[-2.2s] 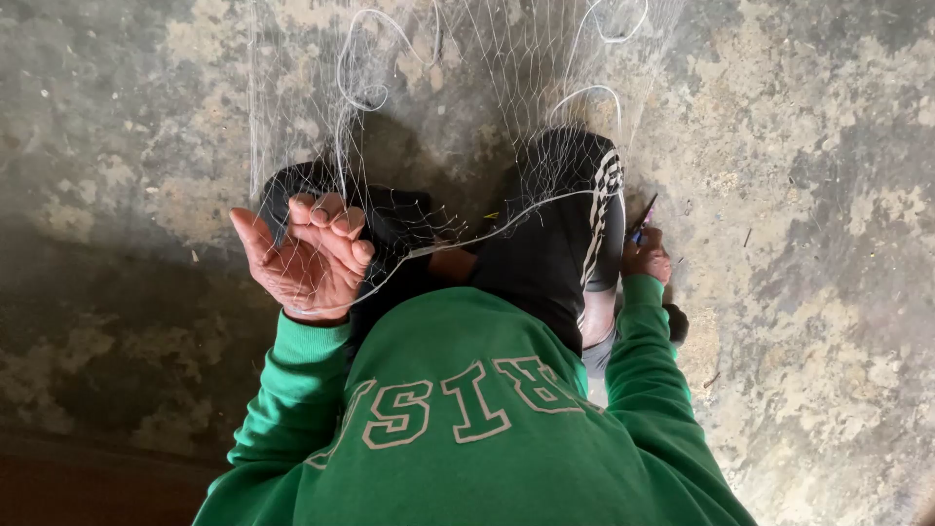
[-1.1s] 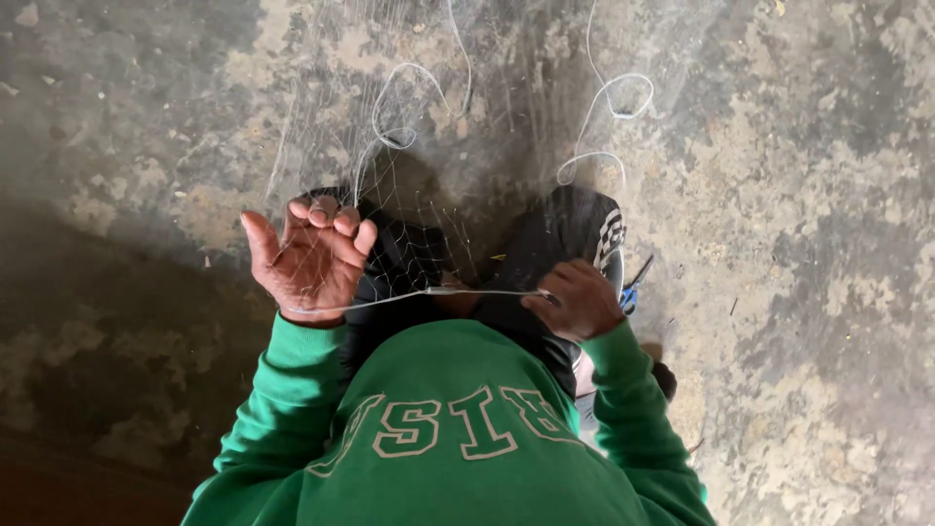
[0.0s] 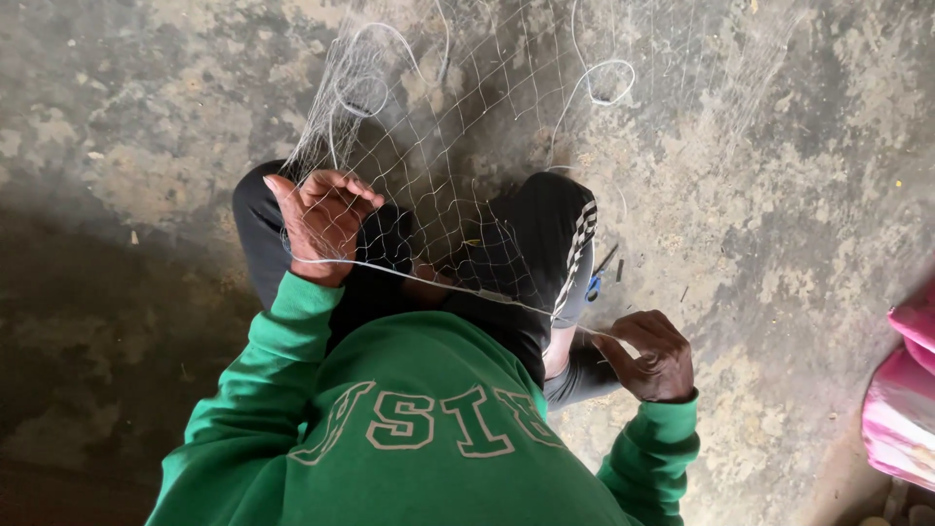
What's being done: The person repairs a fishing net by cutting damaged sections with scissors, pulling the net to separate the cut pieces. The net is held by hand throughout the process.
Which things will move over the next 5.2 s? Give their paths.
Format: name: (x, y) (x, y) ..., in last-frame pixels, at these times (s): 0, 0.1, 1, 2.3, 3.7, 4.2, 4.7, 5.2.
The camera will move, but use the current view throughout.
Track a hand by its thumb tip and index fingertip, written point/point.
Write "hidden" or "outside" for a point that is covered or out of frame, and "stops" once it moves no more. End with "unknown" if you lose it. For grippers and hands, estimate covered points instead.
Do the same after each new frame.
left hand: (267, 183)/(344, 184) (268, 185)/(346, 186) (260, 186)/(338, 186) (246, 189)/(328, 189) (247, 192)/(330, 189) (246, 190)/(324, 186) (242, 174)/(315, 176) (244, 175)/(323, 174)
right hand: (594, 332)/(611, 343) (596, 333)/(612, 341) (592, 322)/(601, 336) (586, 313)/(600, 331) (581, 313)/(595, 330) (574, 318)/(588, 333) (559, 319)/(575, 329) (567, 317)/(575, 309)

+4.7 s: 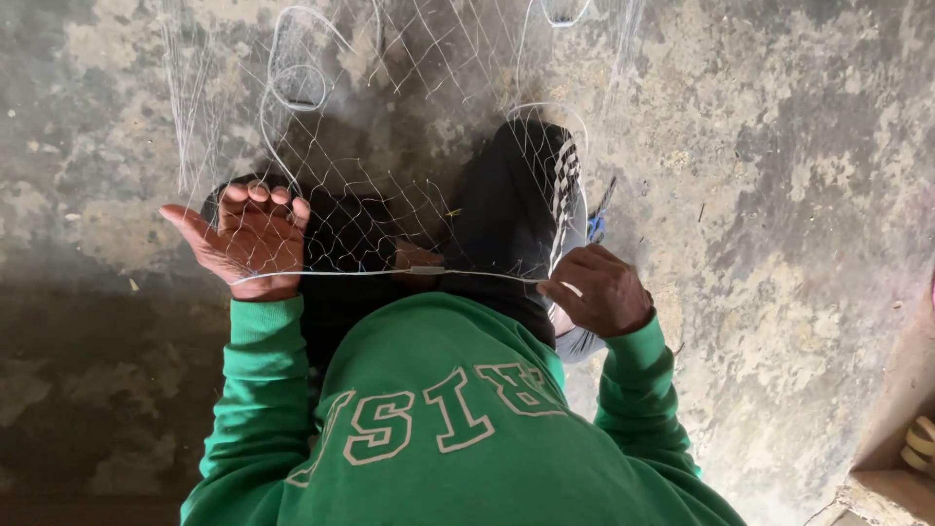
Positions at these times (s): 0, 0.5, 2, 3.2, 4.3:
translucent fishing net with white cord: (380, 168) (377, 176) (358, 181) (362, 179) (547, 124)
left hand: (167, 213)/(243, 196) (171, 213)/(249, 192) (181, 228)/(266, 219) (196, 201)/(266, 187) (505, 88)/(579, 150)
right hand: (541, 281)/(560, 288) (550, 276)/(558, 266) (554, 280)/(551, 282) (552, 280)/(551, 279) (505, 342)/(502, 344)

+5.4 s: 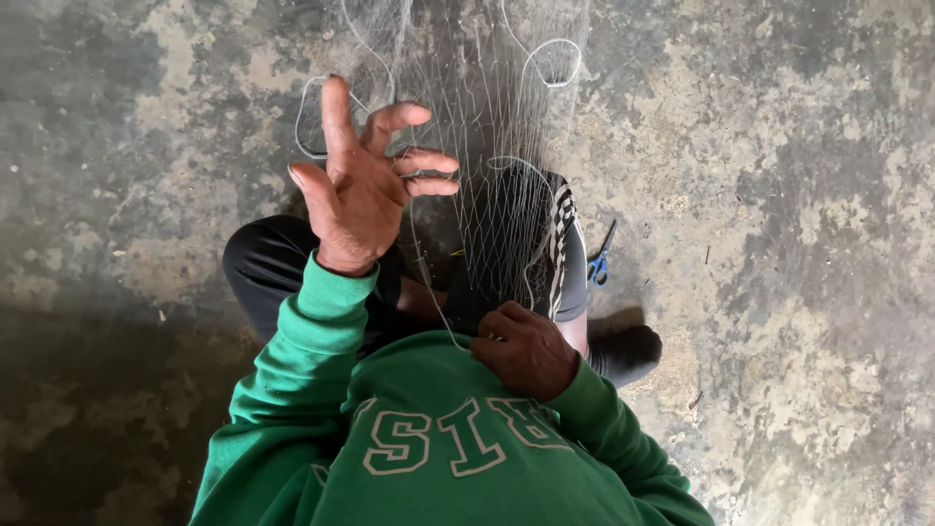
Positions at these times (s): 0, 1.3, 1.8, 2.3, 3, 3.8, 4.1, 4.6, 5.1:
translucent fishing net with white cord: (489, 168) (484, 170) (477, 166) (479, 164) (475, 158) (493, 143) (491, 126) (508, 135) (500, 118)
blue-handled scissors: (602, 257) (602, 257) (602, 257) (602, 257) (602, 257) (602, 257) (602, 257) (602, 257) (640, 230)
left hand: (300, 175)/(337, 85) (318, 175)/(364, 96) (315, 180)/(356, 100) (339, 178)/(367, 101) (328, 168)/(370, 100) (427, 207)/(420, 132) (435, 191)/(440, 155) (430, 188)/(429, 158) (396, 181)/(406, 149)
right hand: (474, 344)/(473, 347) (473, 337)/(469, 343) (470, 339)/(471, 345) (469, 337)/(470, 344) (467, 335)/(470, 339) (490, 312)/(498, 301) (597, 298)/(587, 293) (601, 289)/(603, 287) (631, 256)/(639, 258)

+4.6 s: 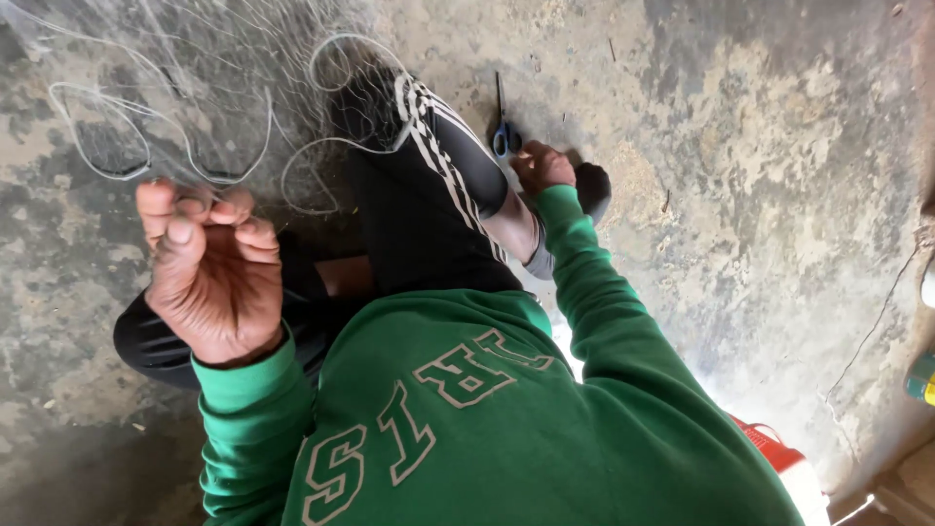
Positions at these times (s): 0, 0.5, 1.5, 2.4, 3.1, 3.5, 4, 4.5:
translucent fishing net with white cord: (234, 102) (222, 79) (139, 297) (22, 240) (107, 101) (82, 128) (123, 148) (116, 159)
blue-handled scissors: (503, 124) (510, 84) (461, 150) hidden hidden hidden hidden hidden
yellow netting needle: (354, 221) (354, 221) (354, 221) (354, 221) (352, 228) (350, 232) (271, 251) (262, 221)
left hand: (187, 228)/(156, 197) (143, 247)/(116, 206) outside (120, 321)/(71, 315) (211, 234)/(157, 217) (197, 247)/(143, 235) (197, 286)/(208, 263) (192, 261)/(191, 249)
right hand: (518, 161)/(520, 156) (530, 107)/(539, 104) (580, 195)/(582, 187) (388, 233)/(362, 215) (367, 221)/(346, 202) (356, 237)/(343, 222) (282, 241)/(242, 220) (277, 231)/(231, 186)

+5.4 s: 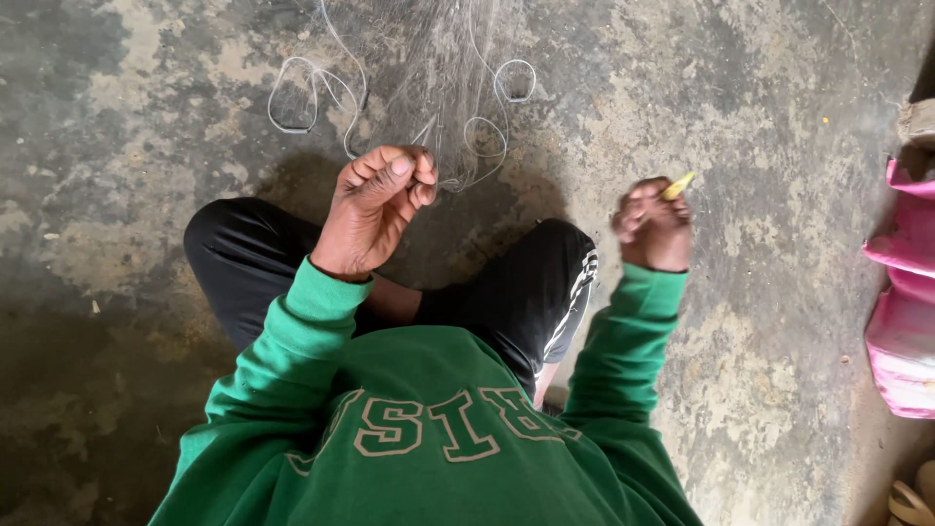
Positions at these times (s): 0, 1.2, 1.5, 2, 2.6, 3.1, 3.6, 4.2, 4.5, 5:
translucent fishing net with white cord: (446, 102) (435, 96) (428, 94) (437, 122) (430, 135) (440, 141) (450, 142) (448, 141) (431, 130) (447, 95)
yellow netting needle: (673, 190) (564, 143) (587, 152) (564, 212) (546, 222) (553, 221) (521, 241) (513, 232) (567, 209) (611, 182)
left hand: (408, 165)/(415, 169) (372, 172)/(390, 187) (347, 152)/(370, 167) (321, 140)/(342, 152) (308, 133)/(332, 152) (318, 131)/(341, 152) (343, 117)/(369, 134) (338, 111)/(361, 126) (345, 141)/(360, 162) (379, 162)/(399, 163)
right hand: (645, 186)/(643, 192) (544, 131)/(535, 145) (572, 145)/(556, 152) (564, 196)/(526, 198) (543, 211)/(513, 202) (547, 207)/(522, 188) (514, 234)/(495, 232) (513, 236)/(499, 248) (556, 226)/(565, 214) (593, 193)/(594, 200)

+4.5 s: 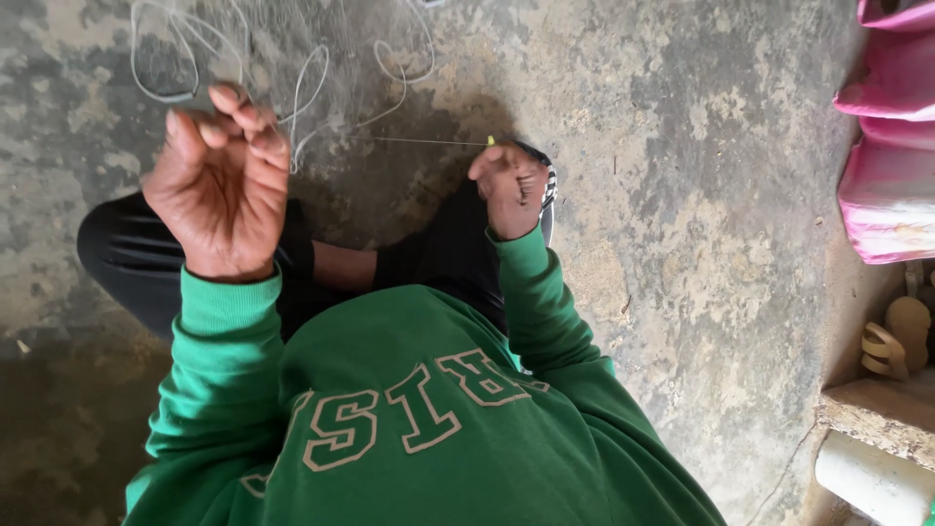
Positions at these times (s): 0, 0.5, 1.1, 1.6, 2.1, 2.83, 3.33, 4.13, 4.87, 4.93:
translucent fishing net with white cord: (292, 80) (294, 29) (272, 14) (291, 16) (309, 28) (300, 33) (290, 20) (285, 18) stops
yellow netting needle: (491, 143) (523, 104) (378, 154) (430, 100) (465, 138) (557, 111) (387, 137) (350, 132) (461, 132) (467, 132)
left hand: (181, 120)/(211, 143) (234, 139)/(263, 133) (360, 172)/(369, 160) (365, 144)/(362, 167) (304, 141)/(320, 158) (284, 145)/(281, 145) (335, 145)/(303, 127) (320, 126)/(290, 120) (297, 120)/(263, 125) (297, 120)/(262, 126)
right hand: (486, 163)/(492, 148) (512, 120)/(514, 129) (386, 151)/(413, 182) (430, 104)/(396, 81) (489, 119)/(457, 146) (529, 106)/(528, 114) (366, 122)/(365, 132) (327, 122)/(332, 136) (426, 125)/(429, 143) (432, 125)/(434, 143)

